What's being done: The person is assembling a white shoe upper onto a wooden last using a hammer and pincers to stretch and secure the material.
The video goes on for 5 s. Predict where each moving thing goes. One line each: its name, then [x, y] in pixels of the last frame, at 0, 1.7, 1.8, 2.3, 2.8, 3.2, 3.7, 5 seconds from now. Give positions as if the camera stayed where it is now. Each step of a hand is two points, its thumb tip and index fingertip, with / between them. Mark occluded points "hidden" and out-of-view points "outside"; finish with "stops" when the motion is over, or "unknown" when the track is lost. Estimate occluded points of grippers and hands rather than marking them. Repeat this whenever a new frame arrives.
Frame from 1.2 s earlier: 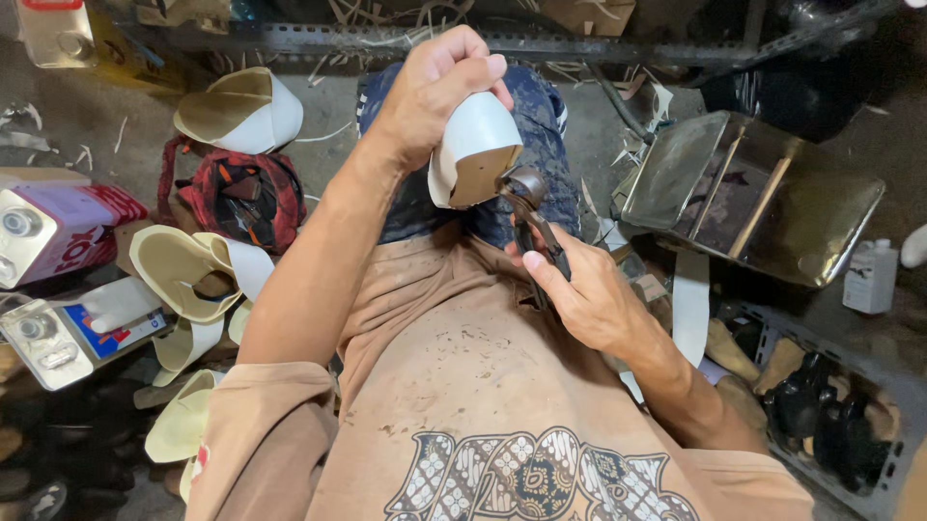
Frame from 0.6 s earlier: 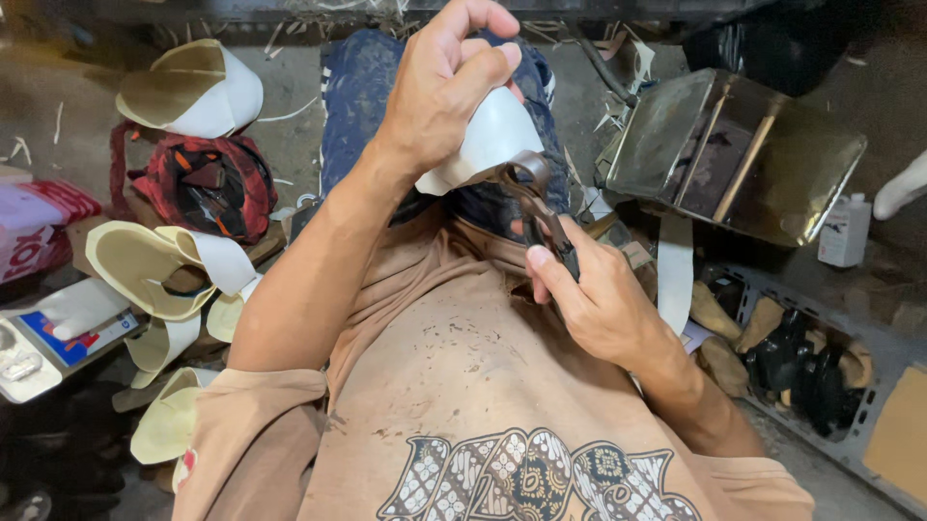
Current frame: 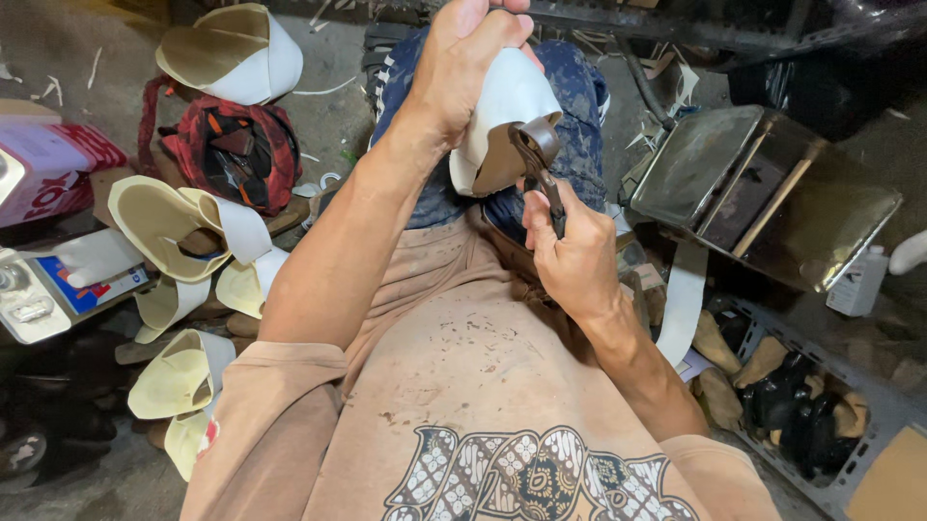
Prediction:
white shoe upper on wooden last: [501, 119] [542, 147] [540, 148] [534, 151] [527, 142] [516, 147] [503, 151] [530, 157]
fully lasted white shoe: hidden hidden outside [780, 262] [669, 280] [660, 278] [670, 274] [776, 223]
metal pincers: [540, 171] [586, 279] stops
left hand: [526, 32]/[526, 23] [584, 187]/[564, 86] [595, 190]/[594, 98] [607, 205]/[634, 118] [608, 204]/[621, 119] [595, 213]/[619, 123] [579, 231]/[612, 133] [614, 238]/[623, 160]

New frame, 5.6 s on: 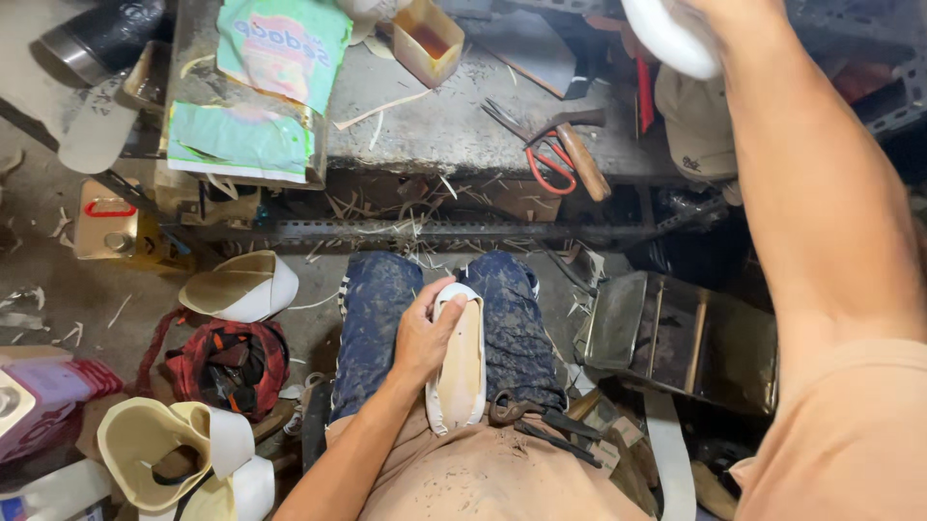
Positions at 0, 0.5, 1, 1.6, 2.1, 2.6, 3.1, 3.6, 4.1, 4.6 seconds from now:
white shoe upper on wooden last: [456, 357] [462, 362] [473, 359] [468, 355] [491, 346] [497, 321] [458, 327] [467, 336] [461, 305] [462, 307]
fully lasted white shoe: [666, 184] [683, 30] hidden hidden hidden hidden hidden hidden hidden hidden
wooden-handled hammer: [579, 153] [579, 153] [570, 138] [519, 315] hidden hidden hidden hidden [604, 174] [604, 174]
left hand: [463, 304]/[453, 283] [469, 309]/[467, 294] [483, 307]/[480, 292] [492, 320]/[472, 281] [519, 387]/[480, 302] [509, 362]/[497, 282] [472, 360]/[450, 314] [460, 382]/[432, 335] [444, 346]/[433, 303] [441, 355]/[432, 313]

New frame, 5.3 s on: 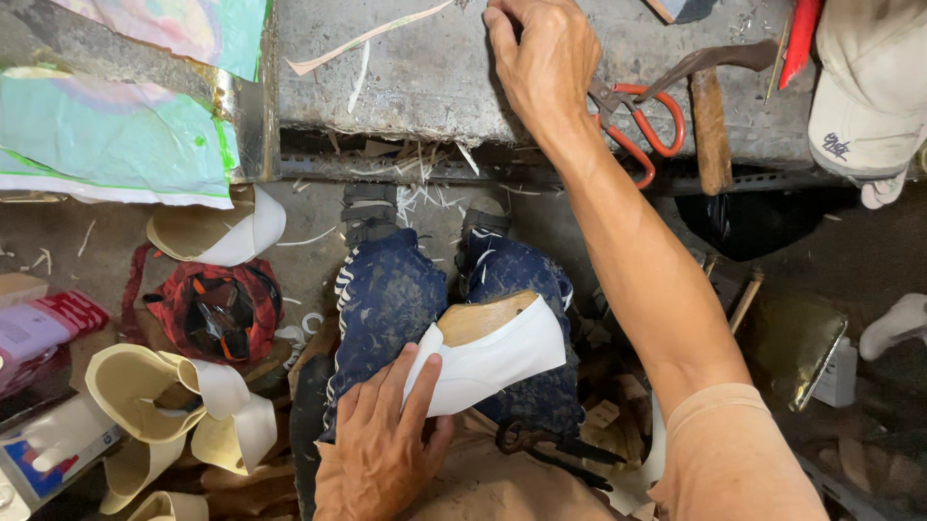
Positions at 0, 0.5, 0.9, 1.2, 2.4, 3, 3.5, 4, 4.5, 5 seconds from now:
white shoe upper on wooden last: [475, 356] [469, 366] [457, 385] [453, 385] [448, 394] stops
left hand: [441, 413]/[437, 367] [438, 418]/[439, 383] [443, 433]/[454, 411] [446, 437]/[454, 418] [446, 447]/[456, 425] stops

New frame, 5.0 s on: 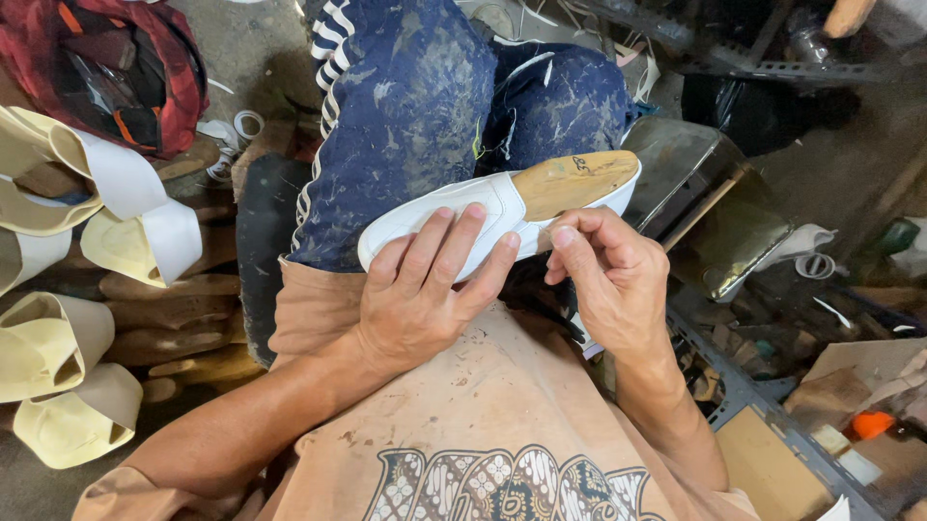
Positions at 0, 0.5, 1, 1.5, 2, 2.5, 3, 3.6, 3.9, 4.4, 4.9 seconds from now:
white shoe upper on wooden last: [503, 210] [502, 209] [512, 208] [516, 212] [523, 203] [524, 204] [531, 149] [553, 168] [546, 138] stops
metal pincers: [546, 301] [546, 301] [546, 301] [546, 301] [546, 301] [546, 301] [546, 301] [545, 303] [659, 335] [577, 294] [550, 241]
wooden-handled hammer: [849, 16] [849, 16] [849, 16] [810, 152] [765, 309] [627, 237] hidden hidden hidden hidden hidden
small beige scrap: [546, 239] [543, 237] [725, 120] hidden hidden hidden hidden hidden hidden hidden hidden
left hand: [494, 274]/[514, 250] [495, 272]/[512, 249] [483, 262]/[510, 237] [480, 260]/[507, 233] [484, 255]/[514, 229] [485, 254]/[511, 227] [479, 227]/[486, 149] [554, 185]/[538, 161] [491, 185]/[519, 120] [498, 179]/[529, 115] [503, 176]/[529, 126]
right hand: [566, 236]/[558, 250] [559, 233]/[554, 250] [713, 125]/[684, 174] outside/[899, 66] [705, 336]/[689, 275] [617, 288]/[611, 244] outside [559, 321]/[566, 299] [638, 353]/[575, 304] [578, 297]/[529, 258] [535, 278]/[520, 260]

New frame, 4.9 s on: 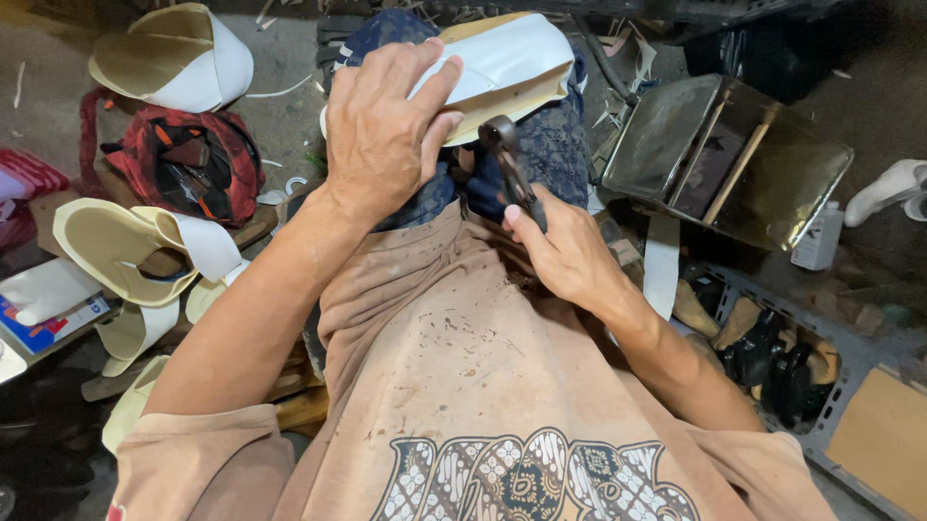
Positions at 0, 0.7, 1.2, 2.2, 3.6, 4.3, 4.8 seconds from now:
white shoe upper on wooden last: [475, 78] [477, 81] [483, 58] [502, 49] [506, 63] [502, 89] [495, 102]
metal pincers: [516, 174] [518, 156] [518, 121] [534, 137] [530, 118] [537, 152] [543, 152]
left hand: [459, 128]/[458, 72] [460, 118]/[463, 84] [468, 102]/[463, 43] [484, 88]/[483, 36] [481, 97]/[485, 42] [478, 132]/[505, 57] [516, 111]/[476, 88]
right hand: [517, 216]/[509, 212] [523, 204]/[519, 190] [530, 179]/[527, 170] [545, 193]/[534, 159] [537, 164]/[534, 146] [547, 194]/[559, 184] [554, 195]/[546, 206]

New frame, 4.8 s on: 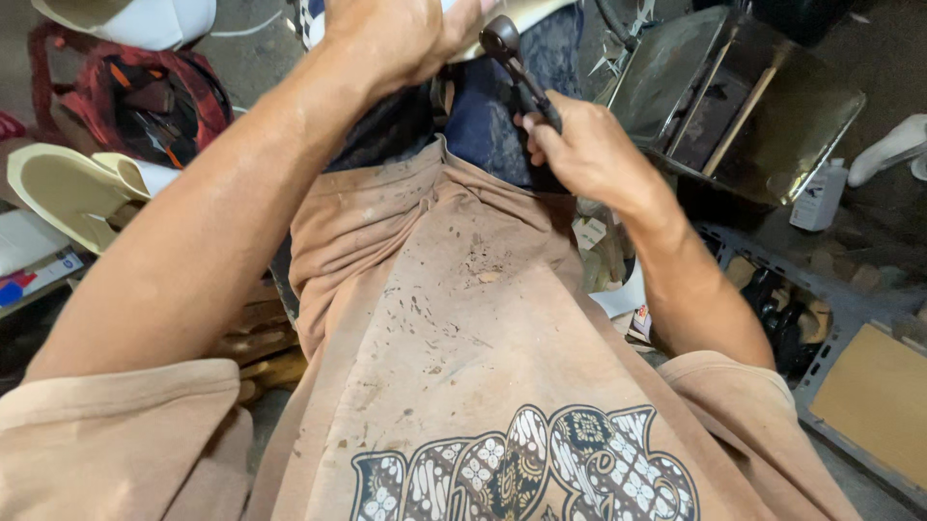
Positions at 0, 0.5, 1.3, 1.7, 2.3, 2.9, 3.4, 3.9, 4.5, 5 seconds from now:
white shoe upper on wooden last: [471, 20] [443, 14] outside outside outside [491, 6] [472, 19] [477, 6] [477, 8] outside
metal pincers: [521, 75] [529, 16] [581, 29] [556, 33] [556, 63] [552, 39] [545, 65] [574, 63] [564, 34] [571, 93]
left hand: [494, 30]/[449, 4] [472, 3]/outside [489, 40]/outside [495, 29]/outside [486, 51]/outside [483, 35]/outside [511, 35]/outside [492, 11]/outside [492, 23]/outside [492, 21]/outside
right hand: [536, 131]/[529, 144] [538, 77]/[551, 8] [591, 100]/[610, 16] [586, 94]/[598, 89] [575, 113]/[562, 88] [560, 88]/[564, 59] [561, 105]/[566, 89] [570, 112]/[575, 99] [574, 88]/[585, 80] [576, 124]/[567, 133]

